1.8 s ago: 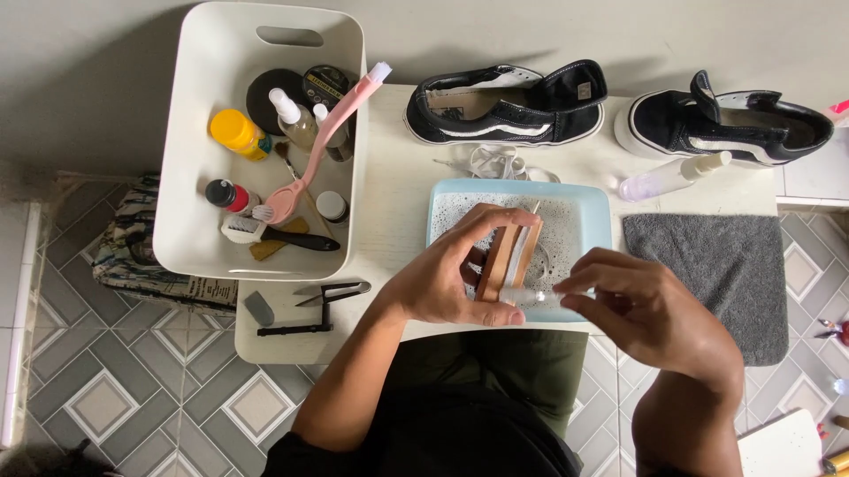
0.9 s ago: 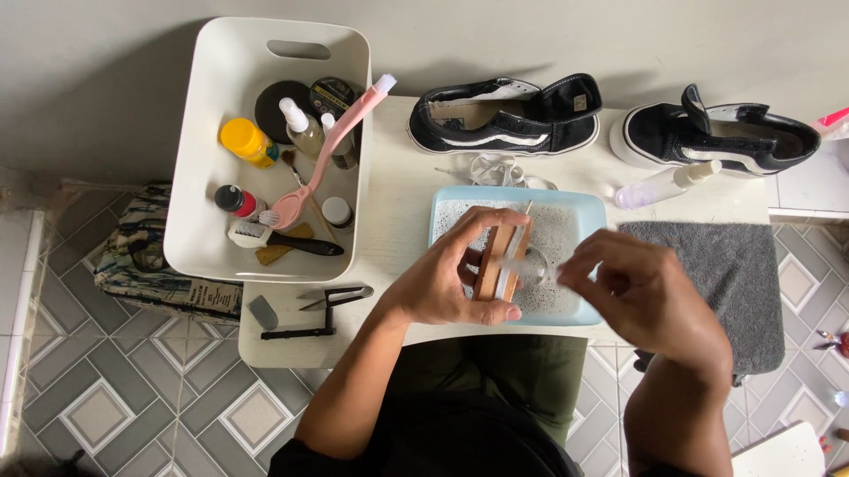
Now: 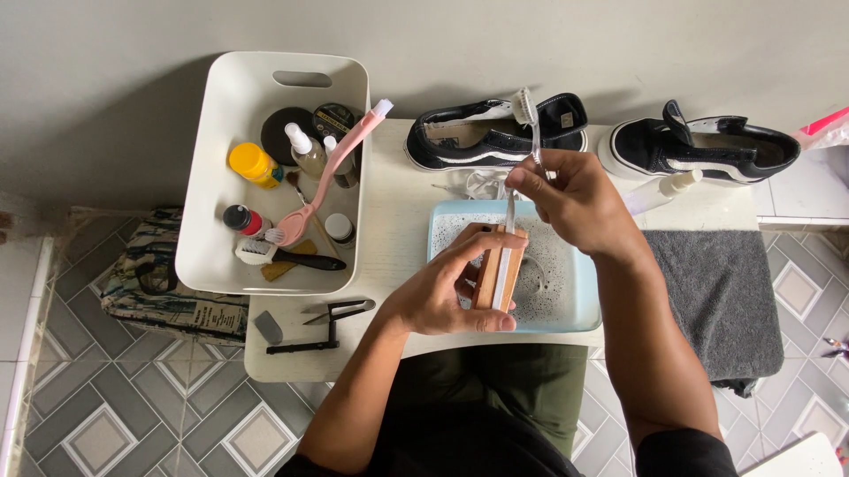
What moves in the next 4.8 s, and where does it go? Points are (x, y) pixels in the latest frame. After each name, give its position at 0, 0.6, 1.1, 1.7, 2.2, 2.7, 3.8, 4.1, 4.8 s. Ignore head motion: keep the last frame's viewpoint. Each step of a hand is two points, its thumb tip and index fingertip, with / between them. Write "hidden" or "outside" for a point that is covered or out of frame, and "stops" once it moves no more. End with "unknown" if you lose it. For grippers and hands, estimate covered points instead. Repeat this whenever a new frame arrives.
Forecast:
clear toothbrush: (536, 143) (548, 279) (546, 306) (557, 276) (520, 184) (555, 124) (548, 294) (559, 256) (559, 260)
left hand: (511, 336)/(524, 242) (504, 315)/(510, 234) (504, 326)/(515, 240) (504, 320)/(513, 233) (509, 332)/(510, 238) (508, 336)/(513, 243) (505, 320)/(503, 244) stops
right hand: (514, 177)/(513, 192) (557, 287)/(555, 291) (554, 308)/(552, 311) (566, 281)/(569, 287) (499, 212)/(497, 227) (506, 163)/(508, 174) (563, 298)/(557, 307) (573, 262)/(572, 270) (575, 267)/(573, 277)

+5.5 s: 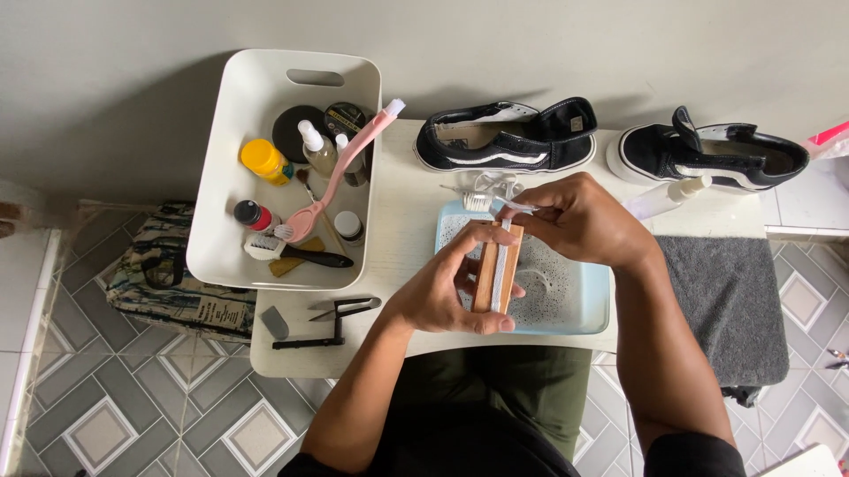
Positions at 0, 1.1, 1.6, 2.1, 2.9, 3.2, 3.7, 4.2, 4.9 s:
clear toothbrush: (517, 207) (557, 229) (541, 299) (544, 293) (559, 192) (516, 193) (538, 118) (512, 208) (516, 187)
left hand: (508, 340)/(514, 247) (506, 309)/(502, 233) (507, 319)/(513, 239) (505, 319)/(512, 229) (509, 330)/(518, 231) (509, 332)/(517, 234) (507, 336)/(518, 242) (511, 329)/(505, 215) (521, 320)/(516, 213)
right hand: (514, 223)/(501, 222) (578, 244)/(557, 236) (566, 308)/(537, 299) (572, 304)/(539, 290) (547, 228)/(536, 197) (509, 204)/(496, 190) (528, 141)/(520, 137) (513, 245)/(502, 212) (509, 234)/(495, 220)

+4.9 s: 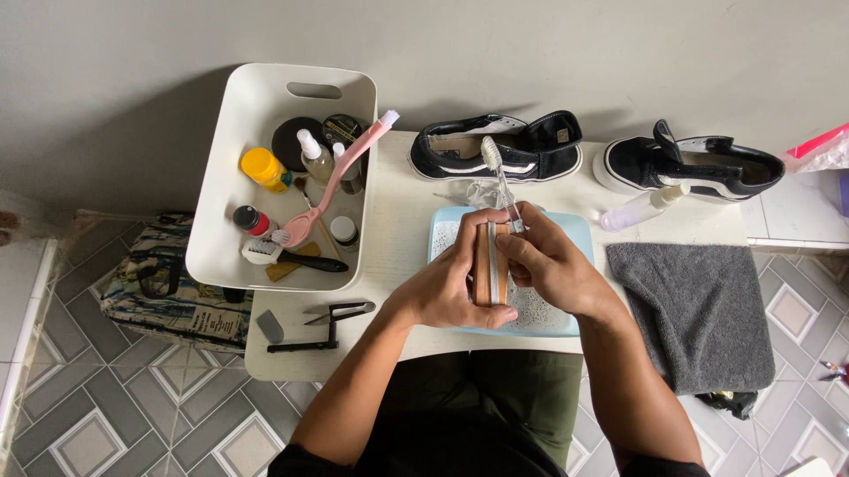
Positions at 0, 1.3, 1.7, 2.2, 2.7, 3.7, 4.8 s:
wooden shoe brush: (490, 265) (483, 258) (480, 258) (479, 256) stops
clear toothbrush: (507, 193) (528, 266) (533, 284) (551, 237) (557, 253) (533, 239) (524, 269)
white shoelace: (492, 262) (485, 254) (484, 255) (482, 254) stops
left hand: (513, 321)/(508, 218) (498, 311)/(494, 220) (495, 310)/(492, 218) (503, 312)/(495, 214) (500, 303)/(490, 206) (492, 302)/(489, 216) (495, 305)/(486, 218)
right hand: (501, 238)/(487, 225) (555, 274)/(530, 260) (555, 295)/(522, 283) (571, 250)/(552, 235) (575, 262)/(563, 251) (553, 242)/(540, 237) (542, 270)/(526, 265)

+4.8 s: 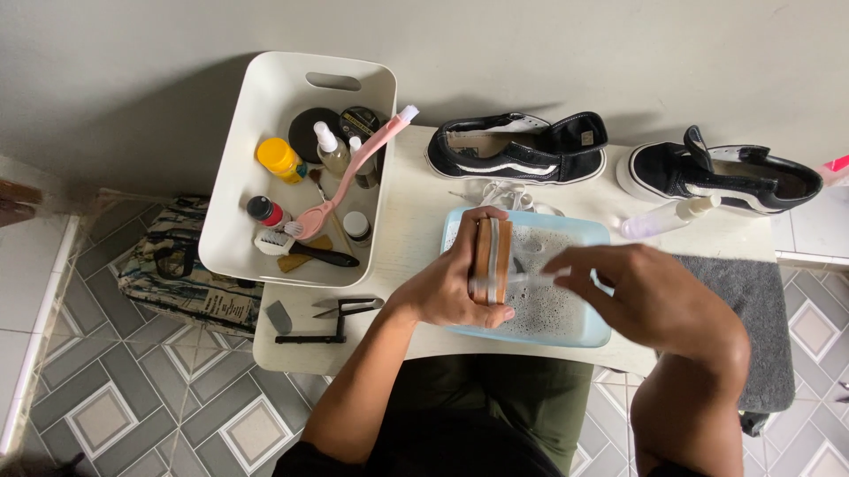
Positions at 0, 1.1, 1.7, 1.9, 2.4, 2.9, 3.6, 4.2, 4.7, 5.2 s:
wooden shoe brush: (490, 261) (484, 260) (488, 268) (493, 274) (493, 279) (494, 278) (486, 266) stops
clear toothbrush: (541, 278) (488, 167) (507, 148) (521, 128) (504, 114) (487, 138) (567, 259) (563, 273) (548, 295) (547, 287)
white shoelace: (494, 260) (488, 257) (490, 256) (501, 261) (503, 270) (499, 276) (492, 264) stops
left hand: (509, 315)/(505, 224) (509, 323)/(512, 211) (508, 343)/(520, 215) (503, 352)/(517, 220) (497, 360)/(515, 231) (497, 355)/(515, 233) (503, 319)/(503, 232) (497, 323)/(506, 226) (502, 328)/(508, 230) (505, 326)/(509, 231)
right hand: (561, 281)/(544, 274) (493, 179)/(478, 180) (503, 166)/(492, 161) (520, 147)/(510, 146) (508, 142)/(500, 137) (494, 169)/(490, 145) (583, 266)/(570, 267) (583, 282)/(571, 284) (573, 299)/(560, 305) (572, 289)/(557, 292)

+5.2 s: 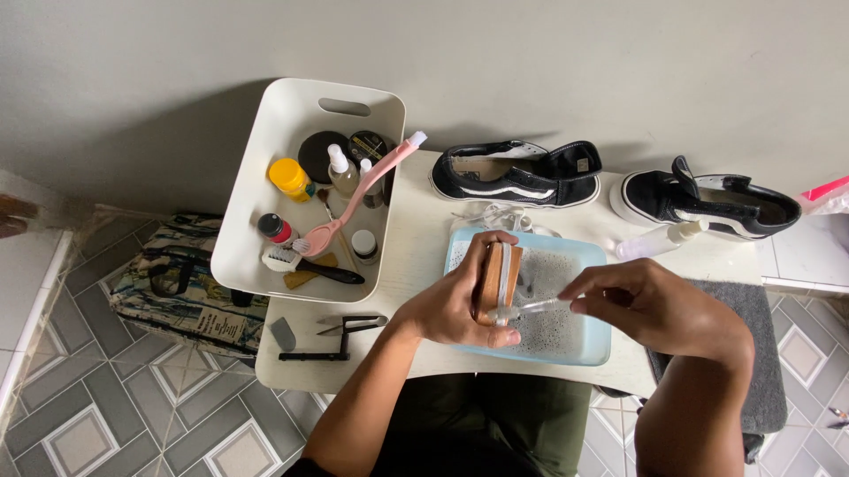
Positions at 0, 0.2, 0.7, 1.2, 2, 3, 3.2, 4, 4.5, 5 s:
wooden shoe brush: (497, 282) (499, 282) (493, 278) (492, 278) (487, 273) (484, 267) (484, 268) (491, 275) stops
clear toothbrush: (550, 303) (551, 313) (503, 218) (489, 193) (555, 226) (527, 301) (523, 301) (550, 262) (556, 242) (549, 243)
white shoelace: (504, 277) (506, 277) (500, 276) (499, 275) (491, 271) (489, 265) (489, 266) (496, 274) stops
left hand: (513, 339)/(516, 248) (515, 342)/(517, 247) (510, 342)/(509, 238) (505, 360)/(511, 235) (502, 329)/(501, 230) (511, 329)/(484, 221) (511, 327)/(484, 220) (510, 326)/(500, 232) stops
right hand: (575, 305)/(560, 308) (576, 310)/(562, 316) (508, 247)/(503, 251) (497, 216)/(488, 216) (585, 233)/(567, 231) (514, 322)/(522, 335) (509, 321)/(518, 336) (574, 275)/(552, 263) (585, 253)/(560, 237) (578, 250)/(553, 239)

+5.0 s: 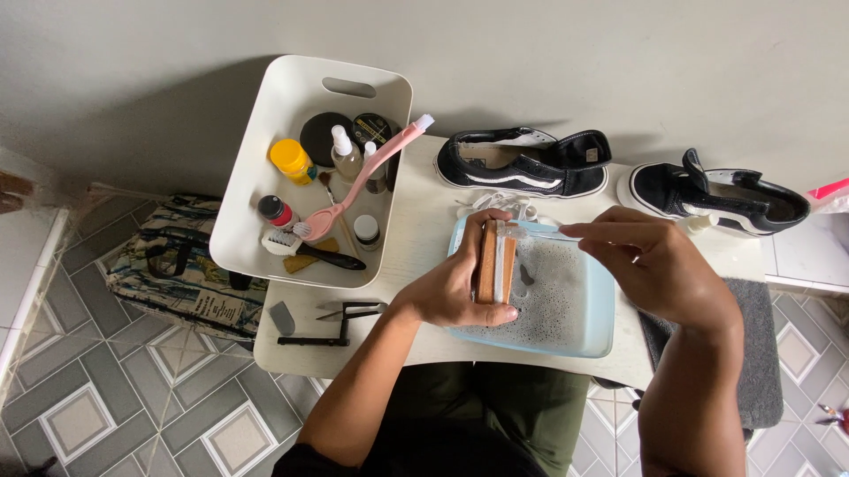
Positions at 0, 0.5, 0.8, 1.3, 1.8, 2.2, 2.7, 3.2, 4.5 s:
clear toothbrush: (557, 235) (556, 235) (565, 204) (510, 205) (509, 177) (531, 149) (501, 170) (548, 288) (554, 279)
left hand: (510, 316)/(511, 220) (510, 319)/(510, 223) (507, 319)/(509, 224) (509, 335)/(513, 222) (506, 339)/(512, 216) (505, 349)/(517, 216) (504, 346)/(516, 236) (509, 329)/(511, 228) (508, 328)/(516, 240)
right hand: (587, 243)/(562, 230) (584, 247)/(558, 233) (581, 223)/(565, 205) (501, 232)/(494, 245) (500, 195)/(490, 204) (521, 170)/(507, 169) (510, 191)/(505, 175) (583, 301)/(558, 286) (578, 293)/(552, 271)

